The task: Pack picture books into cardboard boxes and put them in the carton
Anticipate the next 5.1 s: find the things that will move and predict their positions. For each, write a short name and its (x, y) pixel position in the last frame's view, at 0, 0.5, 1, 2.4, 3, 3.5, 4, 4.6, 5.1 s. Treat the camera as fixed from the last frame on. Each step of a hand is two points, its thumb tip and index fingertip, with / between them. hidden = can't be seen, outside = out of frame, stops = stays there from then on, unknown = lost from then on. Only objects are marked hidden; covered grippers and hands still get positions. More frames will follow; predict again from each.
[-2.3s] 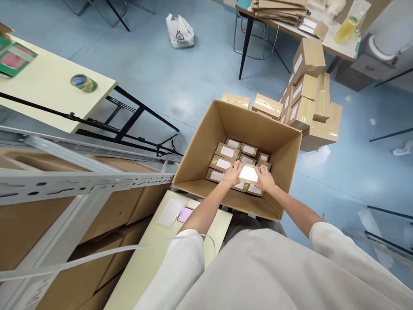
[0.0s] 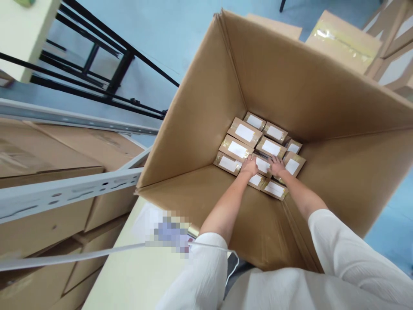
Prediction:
left hand: (256, 166)/(256, 157) (263, 170)/(267, 155) (263, 218)/(269, 191) outside outside outside outside outside outside
right hand: (267, 169)/(269, 159) (288, 167)/(289, 156) (293, 201)/(290, 182) outside outside outside outside outside outside

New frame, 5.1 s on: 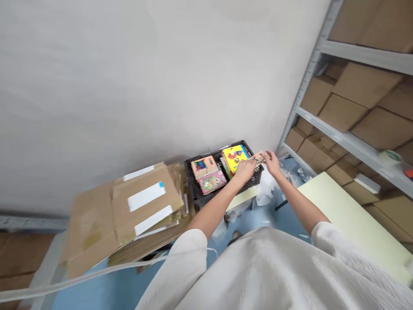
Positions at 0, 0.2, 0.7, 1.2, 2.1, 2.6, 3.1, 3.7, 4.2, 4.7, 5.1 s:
small peach picture book: (259, 158) (288, 169) (326, 201) (323, 197) (321, 198) (326, 200) (316, 191) (321, 198) (322, 191) (318, 189) (320, 182)
left hand: (253, 167)/(255, 164) (288, 177)/(286, 176) (315, 200)/(317, 198) (314, 197)/(317, 197) (314, 201)/(320, 199) (322, 199)/(327, 200) (313, 188)/(314, 188) (313, 196)/(318, 195) (321, 188)/(321, 188) (307, 192)/(314, 193) (307, 189)/(315, 186)
right hand: (265, 154)/(264, 151) (294, 169)/(295, 164) (337, 199)/(334, 197) (333, 197)/(333, 194) (325, 202)/(327, 202) (330, 201)/(329, 201) (322, 197)/(320, 197) (325, 203)/(326, 203) (326, 193)/(324, 193) (315, 200)/(314, 194) (315, 195)/(316, 187)

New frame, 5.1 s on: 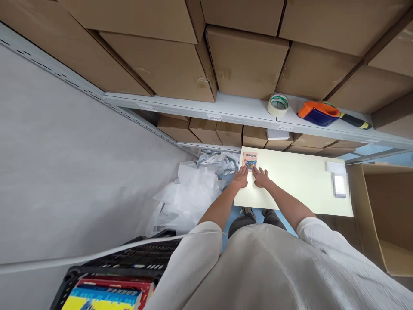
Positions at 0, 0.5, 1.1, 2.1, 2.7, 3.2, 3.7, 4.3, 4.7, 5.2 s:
black and yellow utility knife: (355, 121) (355, 121) (355, 121) (359, 125) (328, 183) (328, 184) (328, 189) stops
orange and blue tape dispenser: (319, 114) (319, 114) (319, 114) (319, 114) (319, 114) (319, 114) (319, 114) (317, 115) (330, 151) (311, 181)
left hand: (246, 182)/(249, 168) (245, 176)/(249, 165) (266, 179)/(269, 170) (299, 188)/(302, 182) (303, 195)/(305, 190) (300, 198)/(301, 193) (290, 191)/(293, 186) (277, 189)/(282, 185) (283, 190)/(287, 186) (287, 195)/(291, 191)
right hand: (255, 182)/(251, 170) (256, 177)/(251, 166) (317, 163)/(313, 155) (356, 134)/(355, 128) (325, 187)/(325, 186) (325, 185)/(324, 183) (331, 128)/(331, 115) (326, 125)/(324, 118) (334, 163)/(334, 158) (314, 186)/(314, 186)

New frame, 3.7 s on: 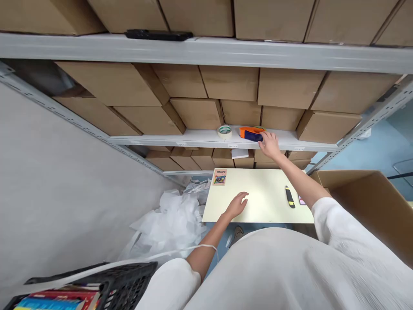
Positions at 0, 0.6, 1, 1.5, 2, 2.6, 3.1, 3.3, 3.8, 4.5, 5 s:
orange and blue tape dispenser: (252, 133) (252, 135) (272, 160) (278, 192) (278, 194) (278, 189) (281, 195) stops
left hand: (246, 200)/(250, 195) (234, 199)/(240, 195) (241, 200)/(247, 197) (246, 205)/(251, 202) (248, 208)/(253, 205) (251, 201)/(255, 196) (233, 221)/(235, 214) (220, 234)/(222, 225) (188, 267)/(189, 254) (177, 237)/(177, 231) (178, 228)/(175, 224)
right hand: (260, 142)/(260, 134) (257, 141)/(257, 137) (272, 168)/(274, 165) (277, 196)/(278, 196) (276, 201)/(277, 198) (273, 192)/(272, 191) (253, 201)/(251, 201) (238, 207)/(237, 208) (204, 234)/(205, 234) (185, 215)/(184, 216) (177, 212)/(174, 212)

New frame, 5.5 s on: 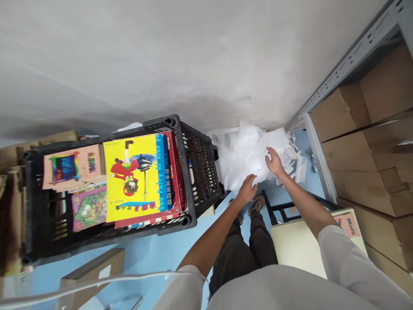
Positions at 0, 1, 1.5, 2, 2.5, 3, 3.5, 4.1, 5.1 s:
small peach picture book: (347, 226) (347, 226) (347, 226) (347, 226) (347, 226) (347, 226) (347, 226) (347, 226) (351, 242)
translucent white foam wrapping sheet: (257, 157) (289, 216) (300, 228) (326, 267) (325, 264) (307, 243) (300, 243) stops
right hand: (266, 156)/(265, 147) (290, 235)/(298, 225) (352, 267)/(359, 254) outside/(350, 294) outside/(322, 300) (307, 279)/(319, 271) (307, 278)/(317, 270) (328, 243)/(327, 238) (349, 253)/(344, 248)

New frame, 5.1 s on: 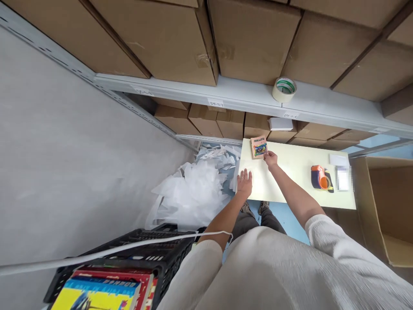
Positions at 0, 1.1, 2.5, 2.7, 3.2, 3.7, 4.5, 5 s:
small peach picture book: (259, 147) (275, 176) (277, 173) (277, 173) (285, 169) (273, 171) (290, 172) (292, 173)
translucent white foam wrapping sheet: (259, 178) (265, 179) (264, 174) (263, 175) (271, 172) (264, 172) (284, 175) (285, 176)
left hand: (250, 184)/(252, 172) (260, 184)/(261, 172) (271, 186)/(277, 178) (272, 186)/(276, 179) (287, 172)/(286, 178) (267, 178)/(266, 173) (281, 183)/(285, 175) (290, 181)/(294, 176)
right hand: (263, 152)/(263, 153) (288, 183)/(289, 180) (285, 181)/(282, 178) (282, 181)/(283, 178) (287, 179)/(290, 177) (278, 182)/(277, 178) (295, 181)/(294, 178) (331, 188)/(330, 181)

